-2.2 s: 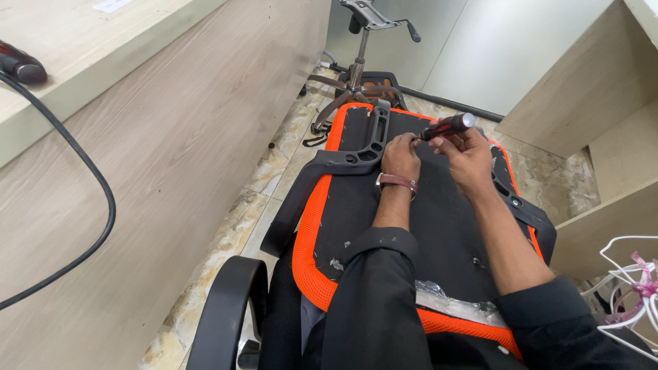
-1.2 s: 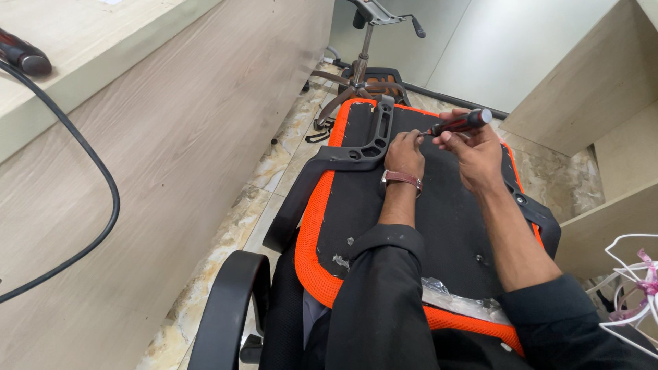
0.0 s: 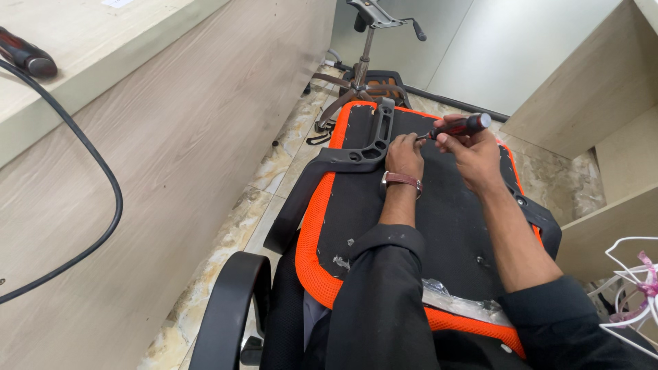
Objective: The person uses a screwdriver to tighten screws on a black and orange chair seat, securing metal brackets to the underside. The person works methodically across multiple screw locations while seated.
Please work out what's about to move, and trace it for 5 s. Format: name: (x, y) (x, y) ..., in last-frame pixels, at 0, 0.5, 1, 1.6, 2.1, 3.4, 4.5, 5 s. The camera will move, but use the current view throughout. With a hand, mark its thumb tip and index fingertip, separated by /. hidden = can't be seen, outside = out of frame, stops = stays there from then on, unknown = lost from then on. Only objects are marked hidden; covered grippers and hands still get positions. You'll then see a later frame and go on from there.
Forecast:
red and black screwdriver: (455, 127) (456, 116) (466, 111) (461, 115) (455, 114) (463, 118) (456, 117) (457, 115)
left hand: (417, 142)/(415, 137) (410, 154)/(410, 133) (413, 141)/(414, 138) (413, 143)/(408, 139) (416, 138)/(412, 140) (406, 157)/(412, 133) (406, 164)/(414, 132) (407, 164)/(412, 133)
right hand: (442, 137)/(447, 120) (440, 122)/(448, 116) (449, 115)/(458, 111) (443, 118)/(456, 115) (446, 124)/(457, 105) (441, 122)/(448, 116) (440, 124)/(449, 115) (443, 127)/(457, 101)

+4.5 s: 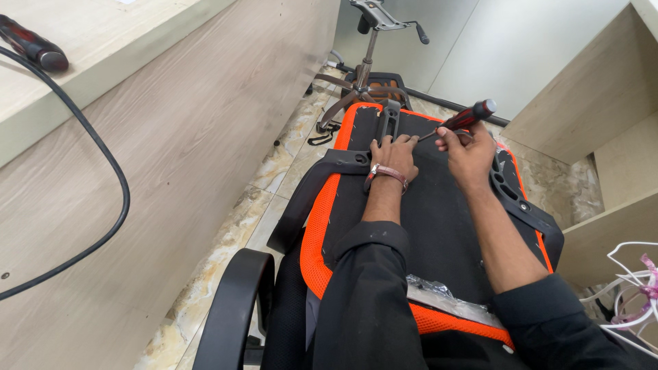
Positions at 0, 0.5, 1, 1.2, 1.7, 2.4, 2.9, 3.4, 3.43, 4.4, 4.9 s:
right hand: (443, 128)/(452, 119) (445, 131)/(460, 106) (443, 130)/(455, 107) (436, 130)/(449, 114) (444, 128)/(459, 110) (443, 125)/(459, 112) (441, 126)/(456, 118) (444, 127)/(462, 108) (443, 127)/(459, 112) (455, 131)/(467, 101) (456, 129)/(471, 106)

